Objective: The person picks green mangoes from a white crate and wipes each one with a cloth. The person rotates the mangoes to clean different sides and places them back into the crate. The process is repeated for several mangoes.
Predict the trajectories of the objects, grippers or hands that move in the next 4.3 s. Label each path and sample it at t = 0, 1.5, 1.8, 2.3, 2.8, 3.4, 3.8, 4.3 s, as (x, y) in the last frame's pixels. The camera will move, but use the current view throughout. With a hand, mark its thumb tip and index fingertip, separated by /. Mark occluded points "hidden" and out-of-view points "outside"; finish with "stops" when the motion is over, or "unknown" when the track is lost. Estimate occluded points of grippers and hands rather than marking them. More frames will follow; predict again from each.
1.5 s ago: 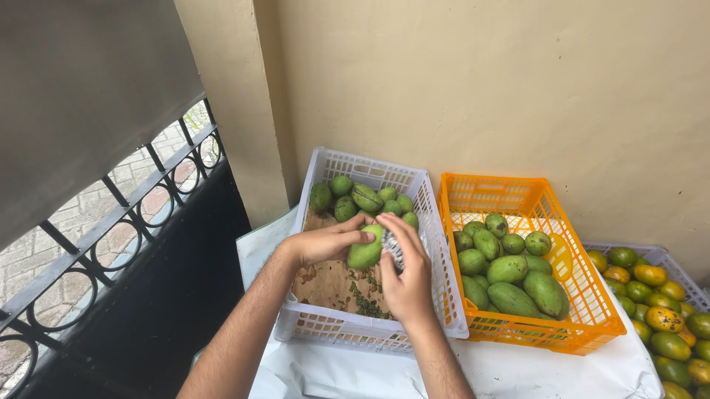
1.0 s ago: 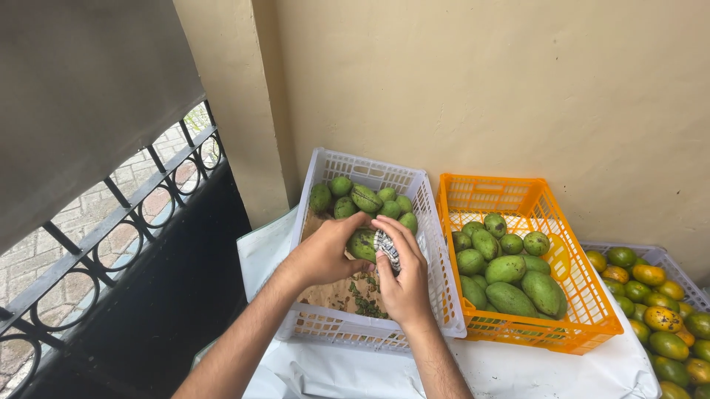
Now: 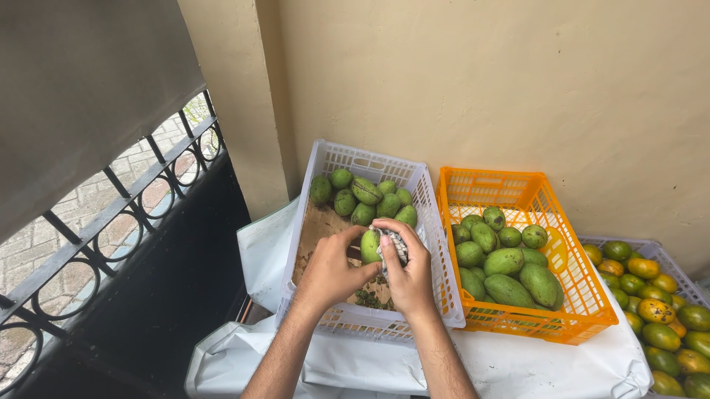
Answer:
checkered cloth: (393, 247) (371, 235) (398, 245) (397, 252) (397, 270) (408, 259) (418, 260) (407, 260)
left hand: (386, 264)/(373, 239) (352, 222)/(363, 271) (352, 219)/(364, 255) (352, 221)/(370, 261) (363, 220)/(378, 262) (395, 269)/(385, 230) (392, 270)/(373, 226) (396, 272)/(387, 231)
right hand: (387, 233)/(373, 221) (378, 244)/(365, 230) (409, 230)/(396, 219) (408, 236)/(395, 223) (403, 244)/(396, 233) (419, 254)/(408, 230) (432, 243)/(419, 230) (418, 245)/(404, 228)

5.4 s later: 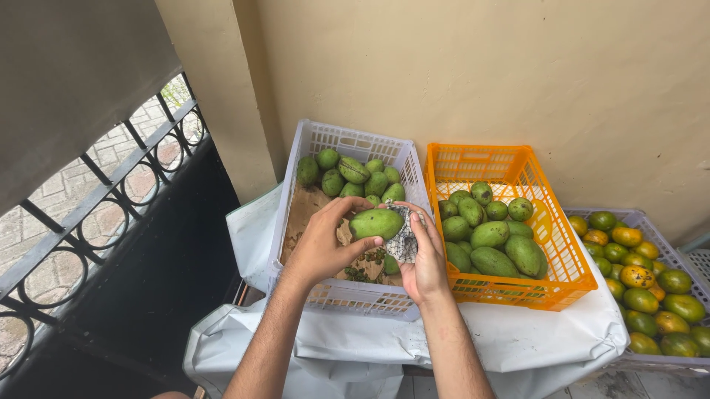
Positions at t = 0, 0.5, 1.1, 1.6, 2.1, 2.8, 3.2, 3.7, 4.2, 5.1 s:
large green mango with dark spots: (376, 225) (365, 225) (371, 232) (416, 231) (513, 242) (514, 239) (513, 239) (515, 244) stops
small green mango: (390, 264) (390, 264) (390, 264) (390, 264) (390, 264) (404, 249) (391, 219) (339, 189) (327, 206) (350, 238)
checkered cloth: (403, 235) (389, 223) (412, 235) (438, 261) (526, 249) (533, 249) (534, 246) (537, 237) (347, 204) (369, 226)
left hand: (382, 238)/(372, 202) (340, 203)/(353, 242) (343, 204)/(347, 250) (363, 216)/(370, 242) (366, 217)/(367, 236) (405, 267)/(402, 238) (388, 236)/(391, 208) (344, 194)/(347, 178) (344, 224)/(348, 195) (356, 246)/(351, 223)
right hand: (414, 212)/(400, 199) (391, 228)/(382, 203) (415, 229)/(405, 208) (413, 248)/(430, 217) (499, 240)/(530, 227) (514, 247)/(525, 231) (516, 253)/(526, 229) (535, 233)/(550, 218) (337, 215)/(326, 197) (358, 227)/(348, 214)

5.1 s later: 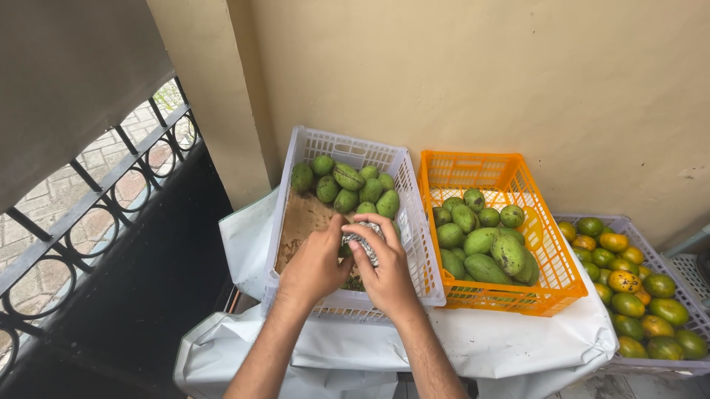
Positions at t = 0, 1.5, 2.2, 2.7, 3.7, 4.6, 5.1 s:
small green mango: (345, 250) (361, 247) (365, 250) (365, 248) (357, 236) (361, 248) (362, 244)
checkered cloth: (364, 238) (387, 253) (384, 256) (388, 255) (385, 262) (378, 243) (383, 252)
left hand: (351, 257)/(346, 234) (364, 264)/(361, 230) (368, 267)/(366, 226) (376, 263)/(367, 230) (365, 235)/(353, 220) (367, 262)/(362, 230) (368, 257)/(361, 227)
right hand: (353, 239)/(343, 226) (380, 231)/(368, 224) (387, 227)/(376, 222) (386, 231)/(370, 223) (379, 235)/(365, 234) (381, 232)/(366, 214) (385, 242)/(378, 229)

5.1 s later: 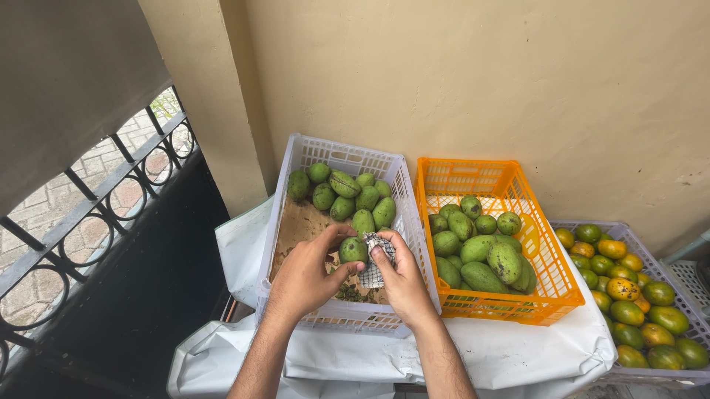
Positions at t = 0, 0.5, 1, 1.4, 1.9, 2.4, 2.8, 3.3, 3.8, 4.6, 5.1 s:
small green mango: (354, 252) (355, 248) (352, 249) (356, 255) (353, 250) (353, 252) (355, 251) (346, 241) (334, 258) (346, 248) (360, 250)
checkered cloth: (376, 259) (375, 262) (372, 264) (376, 274) (374, 271) (374, 278) (376, 276) (368, 274) (347, 251) (374, 232) (389, 246)
left hand: (360, 265)/(353, 234) (361, 266)/(357, 234) (355, 260)/(351, 237) (362, 264)/(356, 242) (357, 258)/(349, 234) (358, 262)/(353, 234) (359, 265)/(356, 231) (351, 238)/(337, 225) (325, 231)/(346, 249) (325, 223)/(351, 250) (357, 263)/(353, 228)
right hand: (378, 249)/(371, 236) (376, 242)/(362, 226) (363, 254)/(355, 228) (375, 248)/(359, 239) (377, 251)/(360, 235) (376, 256)/(362, 238) (375, 255)/(361, 237) (356, 264)/(354, 245) (335, 258)/(322, 251) (375, 227)/(358, 223) (400, 231)/(398, 227)

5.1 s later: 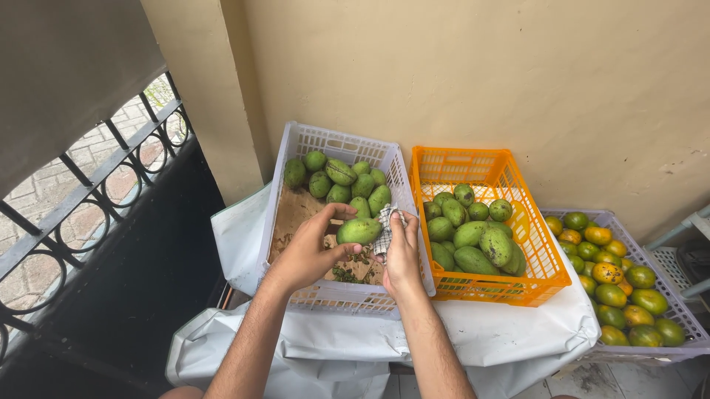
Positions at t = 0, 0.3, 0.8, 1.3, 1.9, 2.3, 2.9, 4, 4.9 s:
small green mango: (359, 232) (356, 232) (356, 231) (360, 229) (357, 229) (355, 227) (356, 228) (352, 233) (346, 238)
checkered cloth: (386, 229) (371, 227) (380, 222) (397, 227) (395, 228) (382, 232) (386, 229) (375, 226) (366, 237)
left hand: (357, 244)/(353, 210) (359, 249)/(356, 213) (358, 251)/(357, 212) (359, 250)/(357, 213) (359, 248)/(354, 214) (362, 243)/(354, 198) (362, 245)/(357, 210) (355, 253)/(351, 217) (354, 259)/(342, 227)
right hand: (397, 214)/(395, 212) (379, 234)/(366, 224) (385, 220)/(370, 210) (407, 219)/(394, 208) (406, 219)/(394, 203) (394, 224)/(381, 208) (403, 218)/(386, 202) (383, 218)/(374, 210) (358, 235)/(346, 213)

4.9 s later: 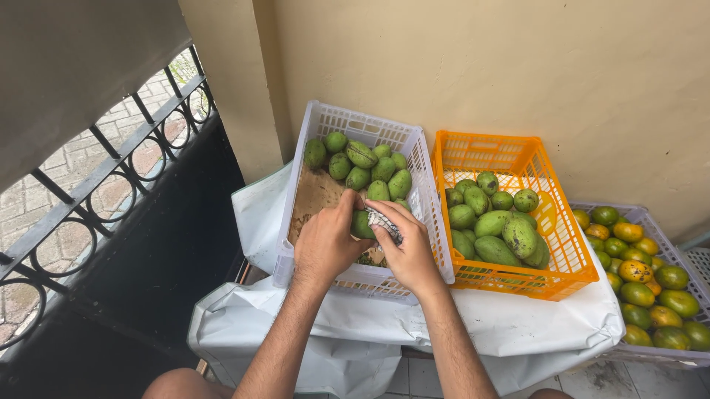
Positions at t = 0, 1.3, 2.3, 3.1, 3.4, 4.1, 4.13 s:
small green mango: (363, 224) (378, 218) (406, 206) (417, 206) (402, 206) (438, 202) (433, 201)
checkered cloth: (384, 224) (362, 232) (372, 219) (374, 215) (369, 222) (371, 211) (372, 211)
left hand: (370, 245)/(359, 212) (378, 231)/(370, 201) (363, 209)/(368, 187) (376, 226)/(379, 194) (377, 228)/(380, 205) (367, 214)/(376, 191) (368, 216)/(378, 192)
right hand: (375, 221)/(364, 198) (363, 225)/(370, 198) (391, 214)/(410, 185) (399, 216)/(438, 197) (388, 219)/(413, 194) (429, 205)/(450, 198) (422, 207)/(445, 197)

